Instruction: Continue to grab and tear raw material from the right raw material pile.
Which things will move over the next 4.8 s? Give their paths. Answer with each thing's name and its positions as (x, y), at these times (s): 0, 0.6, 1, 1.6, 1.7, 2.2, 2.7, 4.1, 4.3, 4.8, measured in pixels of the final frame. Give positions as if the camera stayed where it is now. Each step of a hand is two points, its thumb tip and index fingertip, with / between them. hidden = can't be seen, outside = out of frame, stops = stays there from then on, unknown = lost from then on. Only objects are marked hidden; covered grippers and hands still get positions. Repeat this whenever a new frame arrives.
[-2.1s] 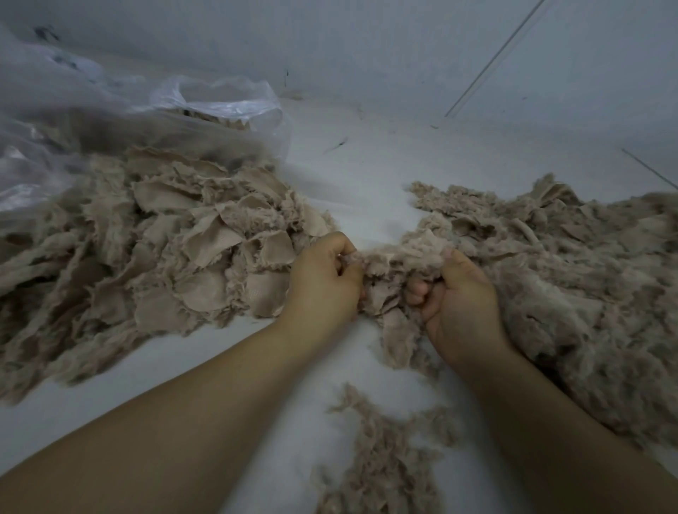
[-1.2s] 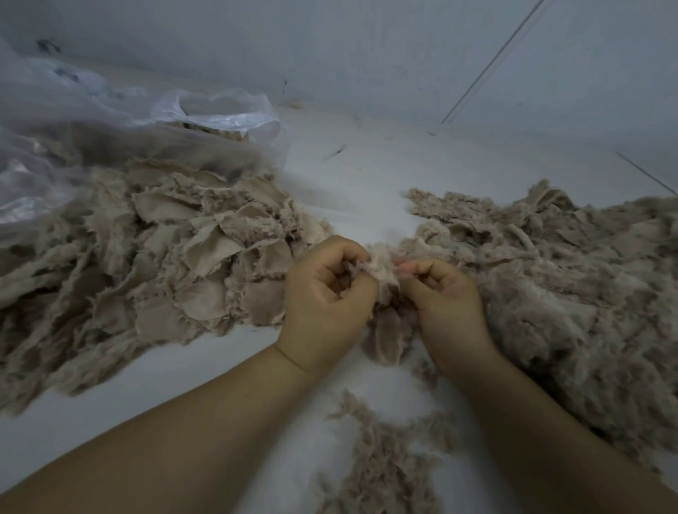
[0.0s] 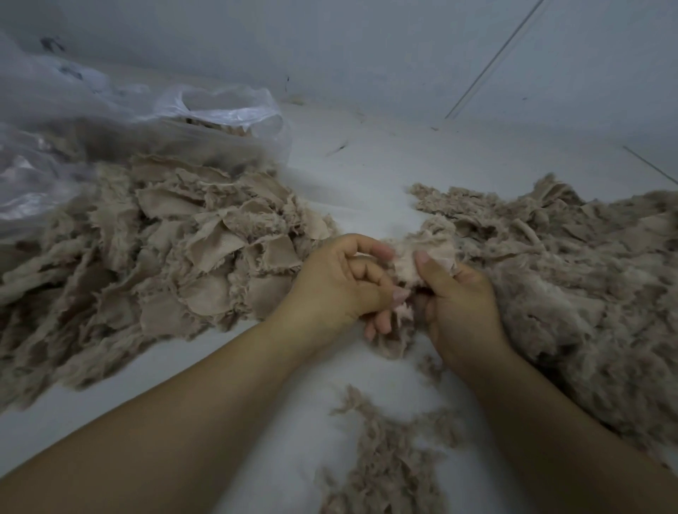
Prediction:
beige fabric scrap: (422, 261) (391, 279) (377, 284) (386, 287) (378, 273) (259, 209) stops
left hand: (402, 298)/(390, 261) (389, 259)/(381, 274) (373, 247)/(369, 271) (368, 247)/(360, 286) (358, 238)/(353, 276) (309, 229)/(292, 216) (370, 258)/(375, 269) (358, 235)/(363, 275) (365, 249)/(361, 281) (372, 262)/(373, 273)
right hand: (421, 251)/(400, 265) (386, 275)/(379, 280) (395, 267)/(378, 281) (408, 262)/(397, 271) (412, 262)/(408, 279) (401, 273)/(394, 289) (392, 277)/(378, 277) (392, 275)/(386, 273) (389, 273)/(383, 264) (379, 280)/(377, 268)

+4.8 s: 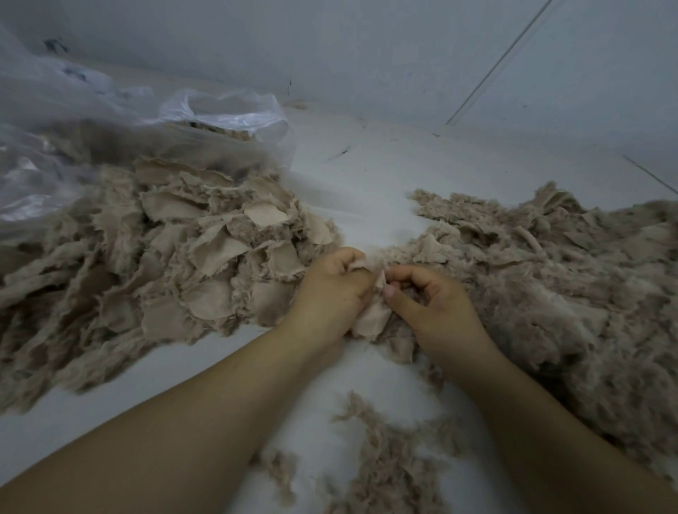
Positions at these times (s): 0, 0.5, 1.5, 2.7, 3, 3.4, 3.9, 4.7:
beige fabric scrap: (371, 297) (379, 259) (383, 282) (392, 277) (387, 272) (386, 279) (393, 303) (378, 252)
left hand: (375, 267)/(375, 279) (367, 236)/(358, 277) (377, 242)/(373, 279) (384, 308)/(390, 302) (398, 283)/(389, 299) (385, 278)/(379, 286) (384, 268)/(382, 290) (354, 249)/(358, 259)
right hand: (382, 286)/(380, 273) (392, 287)/(386, 278) (398, 276)/(385, 289) (415, 264)/(400, 271) (400, 269)/(395, 288) (406, 283)/(393, 291) (395, 277)/(387, 282) (417, 259)/(399, 278)

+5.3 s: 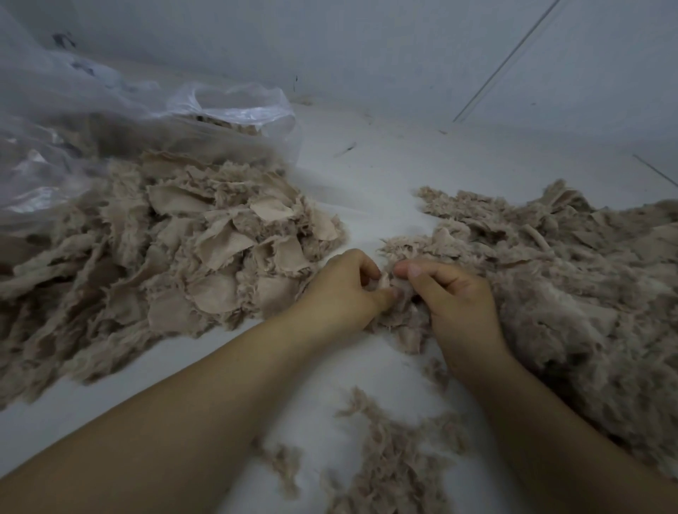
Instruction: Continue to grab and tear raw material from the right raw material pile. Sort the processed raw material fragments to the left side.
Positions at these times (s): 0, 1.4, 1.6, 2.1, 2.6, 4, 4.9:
beige fabric scrap: (388, 286) (392, 270) (386, 291) (386, 300) (349, 218) (274, 218) (274, 218)
beige fabric scrap: hidden hidden hidden hidden hidden (425, 261) (395, 264)
left hand: (401, 287)/(378, 278) (392, 281)/(380, 247) (392, 266)/(388, 266) (385, 260)/(387, 282) (349, 228)/(358, 237) (397, 266)/(390, 288) (390, 263)/(374, 276)
right hand: (411, 267)/(399, 268) (405, 262)/(393, 298) (399, 274)/(392, 283) (400, 276)/(389, 282) (434, 254)/(405, 275) (423, 262)/(399, 254) (401, 272)/(394, 276)

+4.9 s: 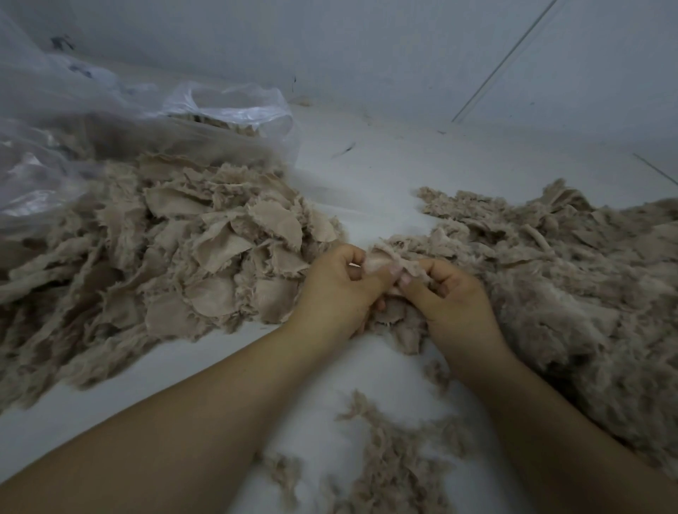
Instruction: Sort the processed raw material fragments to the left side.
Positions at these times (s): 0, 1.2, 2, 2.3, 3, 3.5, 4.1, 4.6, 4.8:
beige fabric scrap: (394, 265) (317, 206) (278, 225) stops
beige fabric scrap: hidden (391, 303) (396, 304) (384, 291) (384, 279) (390, 277) (390, 267) (399, 272) (398, 266)
left hand: (390, 264)/(373, 277) (329, 214)/(334, 223) (375, 258)/(381, 272) (375, 254)/(377, 270) (385, 253)/(390, 274) (409, 273)/(397, 268) (411, 273)/(389, 280) (392, 297)/(377, 298) (378, 267)/(371, 278)
right hand: (400, 274)/(394, 277) (434, 252)/(423, 288) (401, 267)/(396, 288) (412, 262)/(405, 282) (395, 270)/(385, 284) (399, 273)/(393, 297) (410, 265)/(398, 286) (422, 269)/(422, 291) (421, 267)/(420, 287)

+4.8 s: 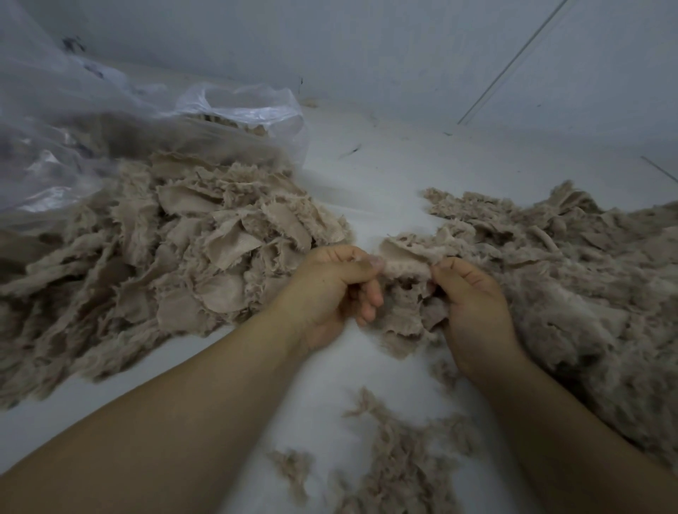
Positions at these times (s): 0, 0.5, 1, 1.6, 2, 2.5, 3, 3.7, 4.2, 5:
beige fabric scrap: (406, 265) (408, 268) (413, 271) (284, 184) hidden hidden hidden hidden hidden hidden
beige fabric scrap: hidden hidden (398, 339) (398, 339) (382, 346) (388, 291) (409, 282) (414, 283) (408, 281) (346, 213)
left hand: (387, 266)/(380, 277) (422, 291)/(404, 290) (424, 273)/(391, 298) (326, 231)/(311, 211) (376, 315)/(366, 311) (375, 250)/(366, 265) (396, 274)/(374, 291) (416, 297)/(395, 316) (385, 265)/(385, 287) (424, 338)/(401, 312)
right hand: (429, 267)/(428, 286) (421, 262)/(407, 281) (428, 258)/(414, 276) (405, 269)/(400, 283) (412, 269)/(409, 279) (401, 276)/(400, 291) (424, 261)/(403, 269) (426, 259)/(412, 296) (434, 252)/(403, 275) (424, 262)/(407, 270)

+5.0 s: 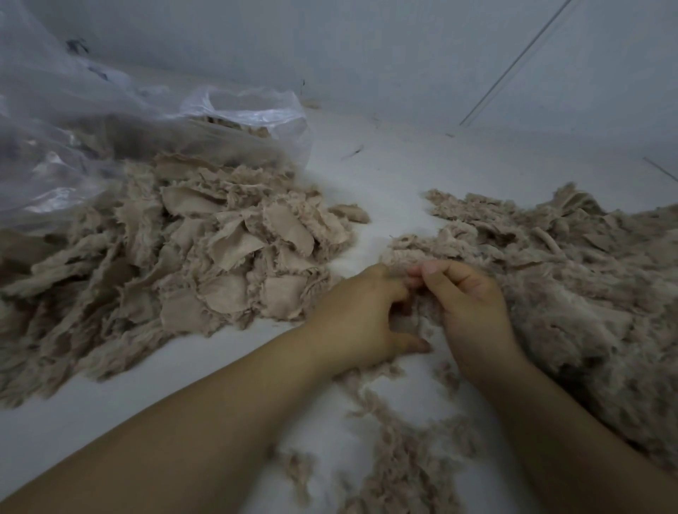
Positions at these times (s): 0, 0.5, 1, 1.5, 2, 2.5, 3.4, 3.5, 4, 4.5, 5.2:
beige fabric scrap: (406, 318) (392, 284) (381, 268) (362, 252) (387, 264) (395, 282) (405, 412) (405, 412) (405, 412) (431, 344) (281, 217)
left hand: (427, 339)/(404, 313) (383, 255)/(389, 270) (366, 244)/(372, 261) (345, 235)/(352, 241) (371, 243)/(375, 256) (365, 240)/(374, 262) (400, 292)/(396, 300) (422, 324)/(414, 324) (420, 373)/(425, 362) (427, 321)/(420, 318) (356, 257)/(334, 236)
right hand: (426, 264)/(410, 271) (417, 260)/(398, 276) (437, 259)/(428, 274) (446, 258)/(440, 269) (426, 278)/(417, 262) (412, 274)/(409, 288) (428, 291)/(418, 257) (427, 289)/(417, 257) (428, 284)/(420, 264) (411, 281)/(414, 265) (414, 286)/(414, 261)

